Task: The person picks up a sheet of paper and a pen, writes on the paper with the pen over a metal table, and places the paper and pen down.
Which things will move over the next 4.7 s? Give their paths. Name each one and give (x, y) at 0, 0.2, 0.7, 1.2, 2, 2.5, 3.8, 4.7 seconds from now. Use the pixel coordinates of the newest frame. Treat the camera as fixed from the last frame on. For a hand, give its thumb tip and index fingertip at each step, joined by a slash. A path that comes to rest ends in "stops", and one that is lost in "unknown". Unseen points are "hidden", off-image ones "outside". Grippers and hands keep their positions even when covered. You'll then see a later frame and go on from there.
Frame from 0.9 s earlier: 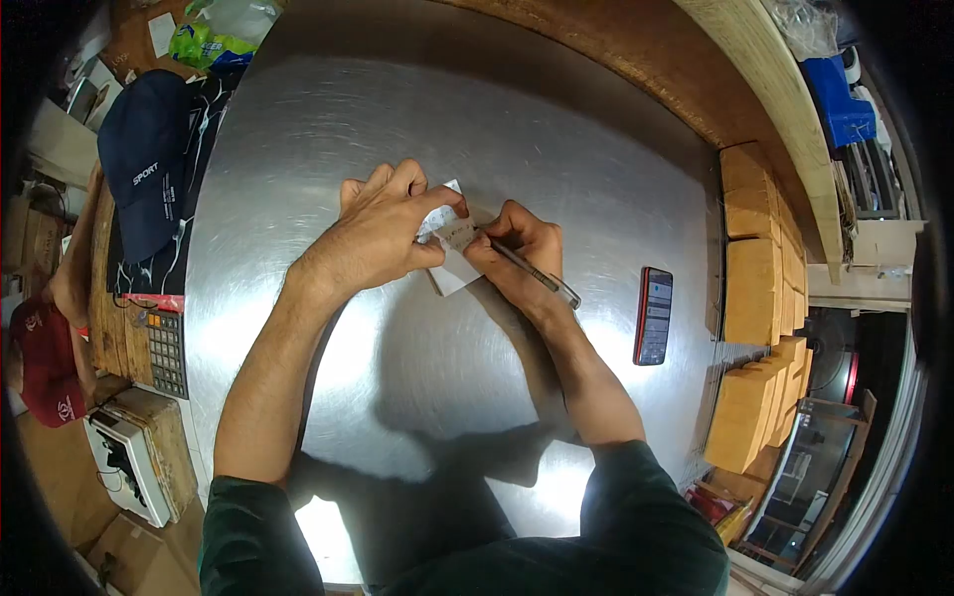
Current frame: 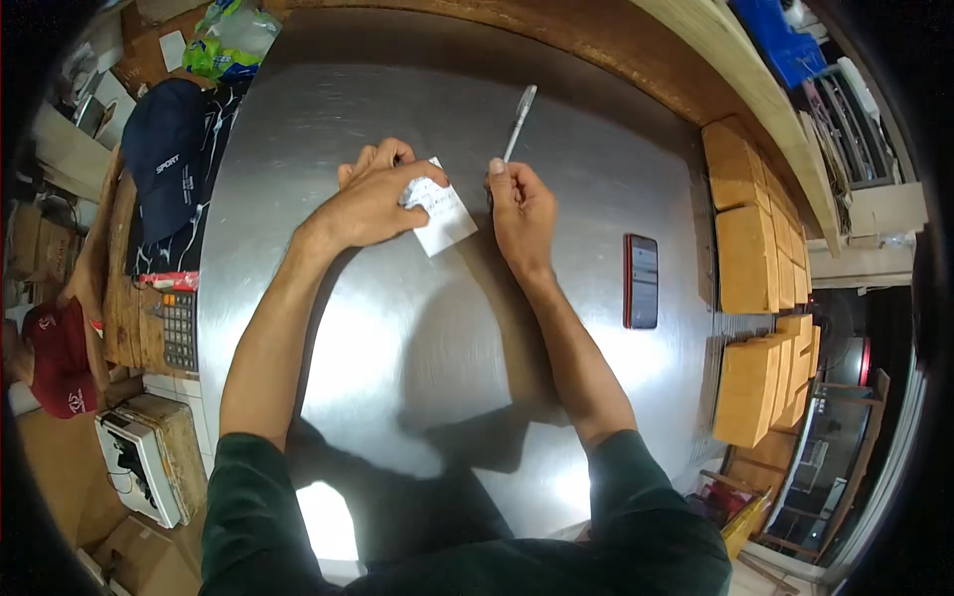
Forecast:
clear ballpoint pen: (516, 131) (533, 204) (512, 196) (540, 191) (532, 192) (484, 168) (475, 194) (475, 194)
left hand: (410, 217)/(432, 190) (409, 213)/(432, 182) (417, 205)/(437, 173) (415, 212)/(429, 190) (420, 204)/(440, 181) (349, 202)/(346, 173) unknown
right hand: (489, 182)/(492, 185) (485, 180)/(489, 190) (458, 180)/(478, 197) (465, 190)/(481, 198) (476, 169)/(490, 183) (497, 182)/(499, 189) unknown

